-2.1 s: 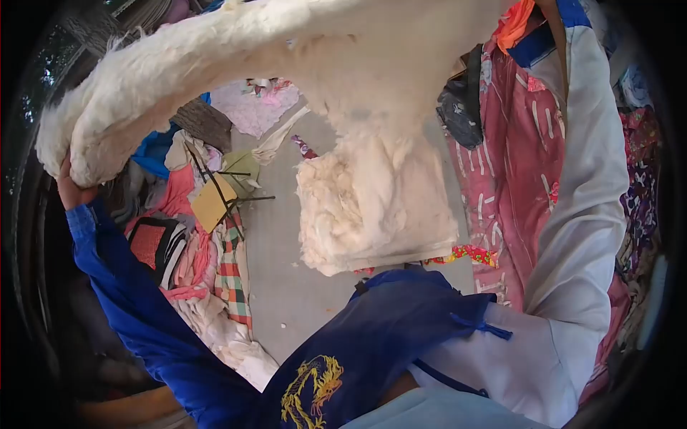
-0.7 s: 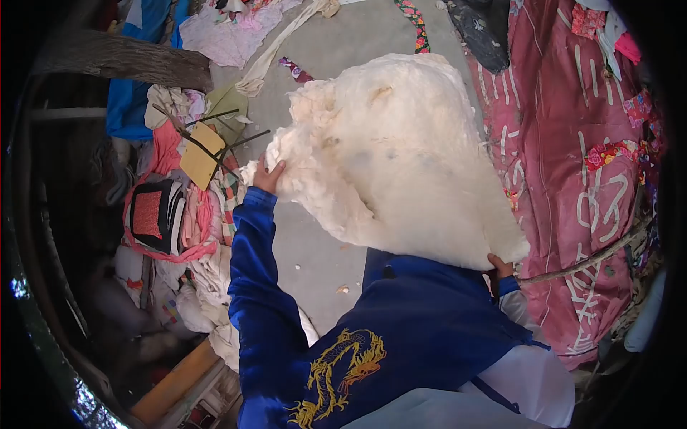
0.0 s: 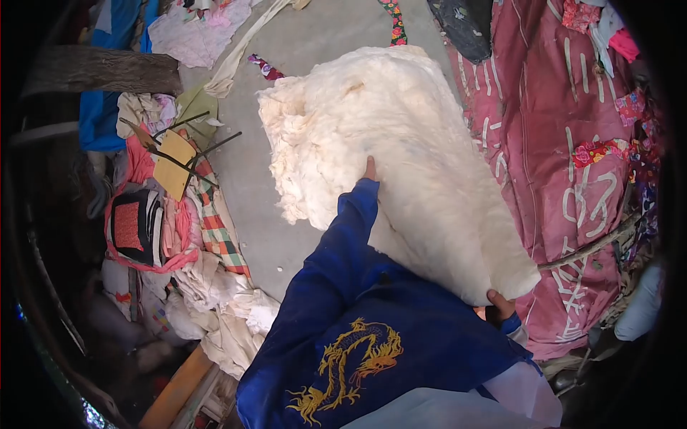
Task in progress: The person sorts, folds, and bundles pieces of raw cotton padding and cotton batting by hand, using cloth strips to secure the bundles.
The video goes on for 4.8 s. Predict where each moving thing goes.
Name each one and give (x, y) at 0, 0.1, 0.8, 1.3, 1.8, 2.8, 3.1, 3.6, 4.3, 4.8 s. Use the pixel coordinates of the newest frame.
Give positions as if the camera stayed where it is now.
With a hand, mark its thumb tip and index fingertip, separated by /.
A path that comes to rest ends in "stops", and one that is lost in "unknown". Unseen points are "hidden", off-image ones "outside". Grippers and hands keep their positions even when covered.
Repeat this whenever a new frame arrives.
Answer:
fluffy cream cotton padding: (403, 172) (405, 169) (450, 88) (413, 150) (368, 146) (364, 147) (368, 144) (363, 120) (374, 107) (373, 107)
left hand: (377, 160)/(380, 168) (378, 153)/(380, 160) (277, 70)/(262, 79) (246, 159)/(237, 143) (298, 202)/(298, 203) (283, 199)/(283, 201) (272, 186)/(275, 185) (333, 175)/(312, 157) (342, 107)/(332, 106) (313, 156)/(314, 160)
right hand: (492, 294)/(495, 270) (493, 297)/(497, 270) (615, 96)/(599, 76) (548, 222)/(547, 195) (449, 207)/(451, 210) (460, 206)/(457, 211) (469, 178)/(462, 180) (437, 139)/(441, 135) (457, 123)/(456, 125) (450, 118)/(450, 117)

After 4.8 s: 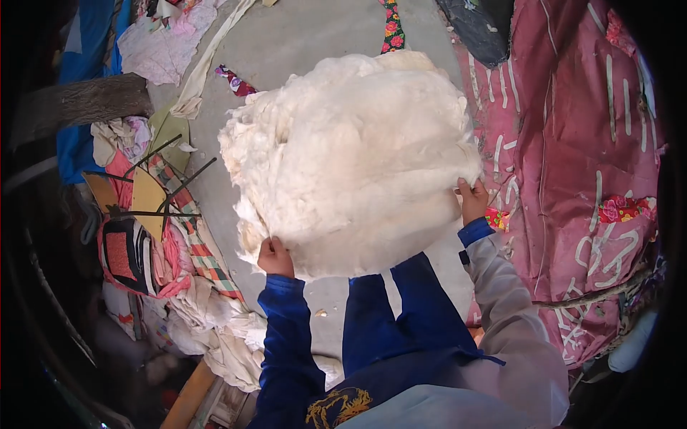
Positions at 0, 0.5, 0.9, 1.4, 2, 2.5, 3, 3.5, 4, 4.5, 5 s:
fluffy cream cotton padding: (352, 166) (347, 164) (339, 159) (323, 175) (320, 175) (315, 172) (317, 176) (298, 193) (203, 283) stops
left hand: (277, 238)/(280, 240) (318, 232)/(300, 208) (337, 217)/(327, 187) (339, 217)/(329, 189) (339, 229)/(333, 207) (337, 222)/(330, 198) (333, 224)/(327, 200) (327, 237)/(329, 224) (328, 345)/(325, 338) (361, 393)/(367, 393) (289, 383)/(295, 381)
right hand: (463, 180)/(462, 176) (429, 206)/(445, 174) (389, 193)/(392, 164) (388, 179)/(392, 170) (347, 112)/(341, 96) (406, 117)/(411, 108) (365, 192)/(344, 154) (369, 153)/(366, 132) (380, 277)/(386, 260) (255, 301)/(259, 299) (224, 307)/(226, 305)

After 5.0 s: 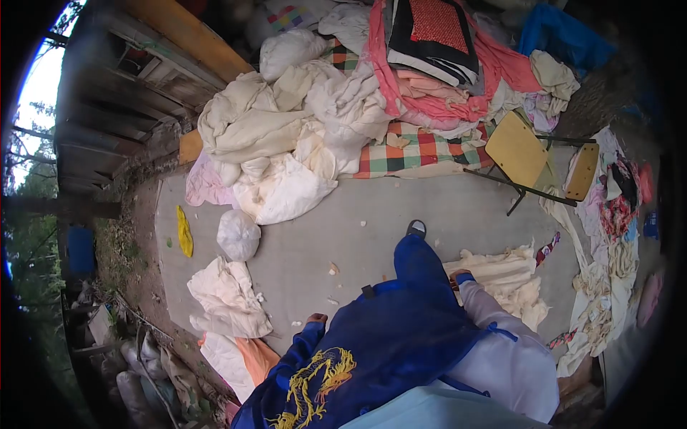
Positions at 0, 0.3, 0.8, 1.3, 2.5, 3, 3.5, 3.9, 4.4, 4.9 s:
white cotton batting sheet: (349, 107) (349, 107) (349, 107) (349, 107) (374, 96) (389, 109) (393, 123) (401, 154) (397, 184) (316, 161)
translucent plastic bag: hidden hidden hidden hidden hidden hidden hidden hidden (314, 212) (190, 209)
left hand: (328, 316)/(326, 317) (333, 253)/(332, 256) (339, 179)/(338, 184) (344, 134)/(343, 138) (377, 81)/(378, 87) (359, 112)/(360, 115) (334, 114)/(333, 124) (340, 136)/(349, 147) (306, 218)/(311, 214) (160, 232)/(159, 236)
right hand: (451, 276)/(450, 277) (480, 192)/(480, 194) (468, 178)/(466, 180) (424, 92)/(423, 94) (380, 70)/(382, 89) (353, 84)/(363, 97) (361, 88)/(370, 94) (353, 116)/(366, 99) (442, 163)/(459, 123) (378, 11)/(400, 1)

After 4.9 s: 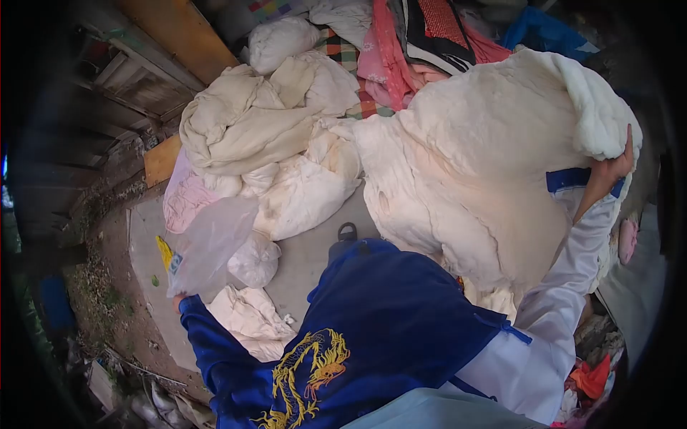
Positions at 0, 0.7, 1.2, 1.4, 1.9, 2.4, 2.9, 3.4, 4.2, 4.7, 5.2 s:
white cotton batting sheet: (488, 172) (509, 150) (505, 260) (515, 259) (497, 182) (433, 236) (385, 243) (393, 216) (398, 230) (369, 260) (380, 244)
translucent plastic bag: (213, 245) (206, 214) stops
left hand: (181, 286)/(178, 291) (339, 186)/(322, 164) (365, 188)/(376, 148) (352, 212)/(363, 197) (359, 143)/(352, 127) (316, 287)/(320, 276) (306, 307)/(305, 299) (395, 265)/(382, 250) (405, 301)/(403, 292) (376, 359)/(379, 348) (363, 304)/(340, 283)
right hand: (626, 130)/(618, 113) (636, 178)/(628, 148) (609, 323)/(609, 306) (622, 283)/(620, 270) (599, 205)/(596, 196) (523, 273)/(515, 268) (448, 301)/(452, 297) (401, 304)/(401, 284) (418, 274)/(417, 273) (387, 280)/(383, 288) (379, 318)/(383, 293)

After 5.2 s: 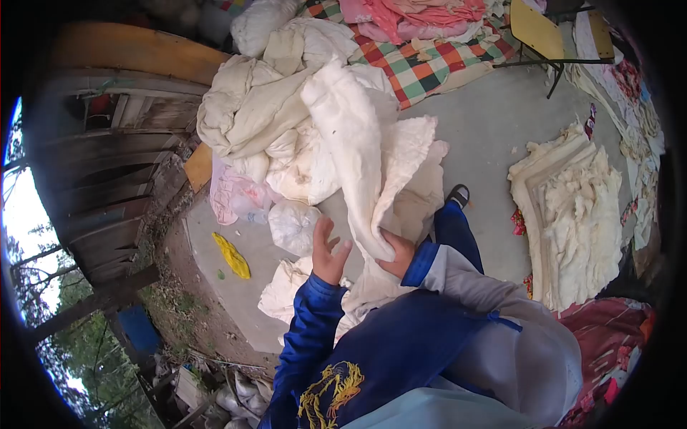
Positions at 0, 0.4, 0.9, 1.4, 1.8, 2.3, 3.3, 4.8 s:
white cotton batting sheet: (376, 172) (390, 212) (386, 210) (385, 204) (382, 211) (366, 219) (276, 219) (637, 243)
left hand: (349, 243)/(322, 221) (383, 240)/(378, 220) (379, 208)/(372, 200) (336, 196)/(342, 188) (371, 232)/(365, 215) (380, 245)/(376, 217) (362, 247)/(349, 242) (422, 250)/(426, 232)
right hand: (382, 261)/(379, 228) (412, 223)/(417, 203) (373, 291)/(379, 238) (399, 231)/(399, 212) (418, 191)/(416, 182) (392, 202)/(395, 197) unknown

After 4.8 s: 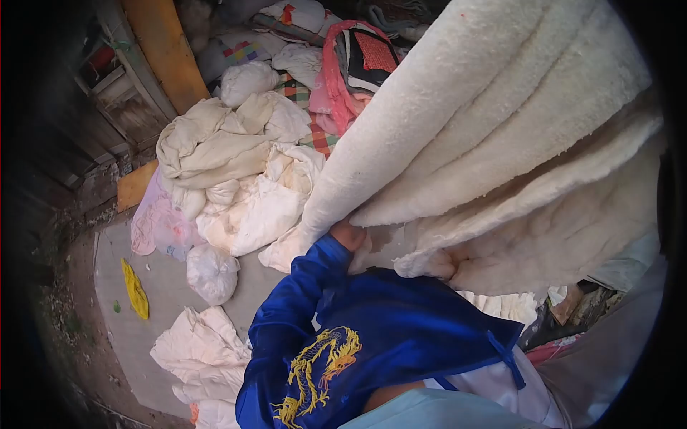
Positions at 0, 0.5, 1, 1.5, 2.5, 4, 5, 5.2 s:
white cotton batting sheet: (494, 150) (505, 138) (456, 155) (406, 165) (314, 244) (299, 245) hidden hidden
left hand: (365, 230)/(369, 212) (387, 183)/(372, 162) (218, 188)/(221, 181) (182, 197)/(183, 180) (361, 352)/(359, 341) unknown
right hand: (536, 194)/(530, 179) (508, 211)/(500, 198) (526, 189)/(520, 176) (544, 149)/(539, 137) (266, 197)/(246, 197) (363, 254)/(358, 257) unknown

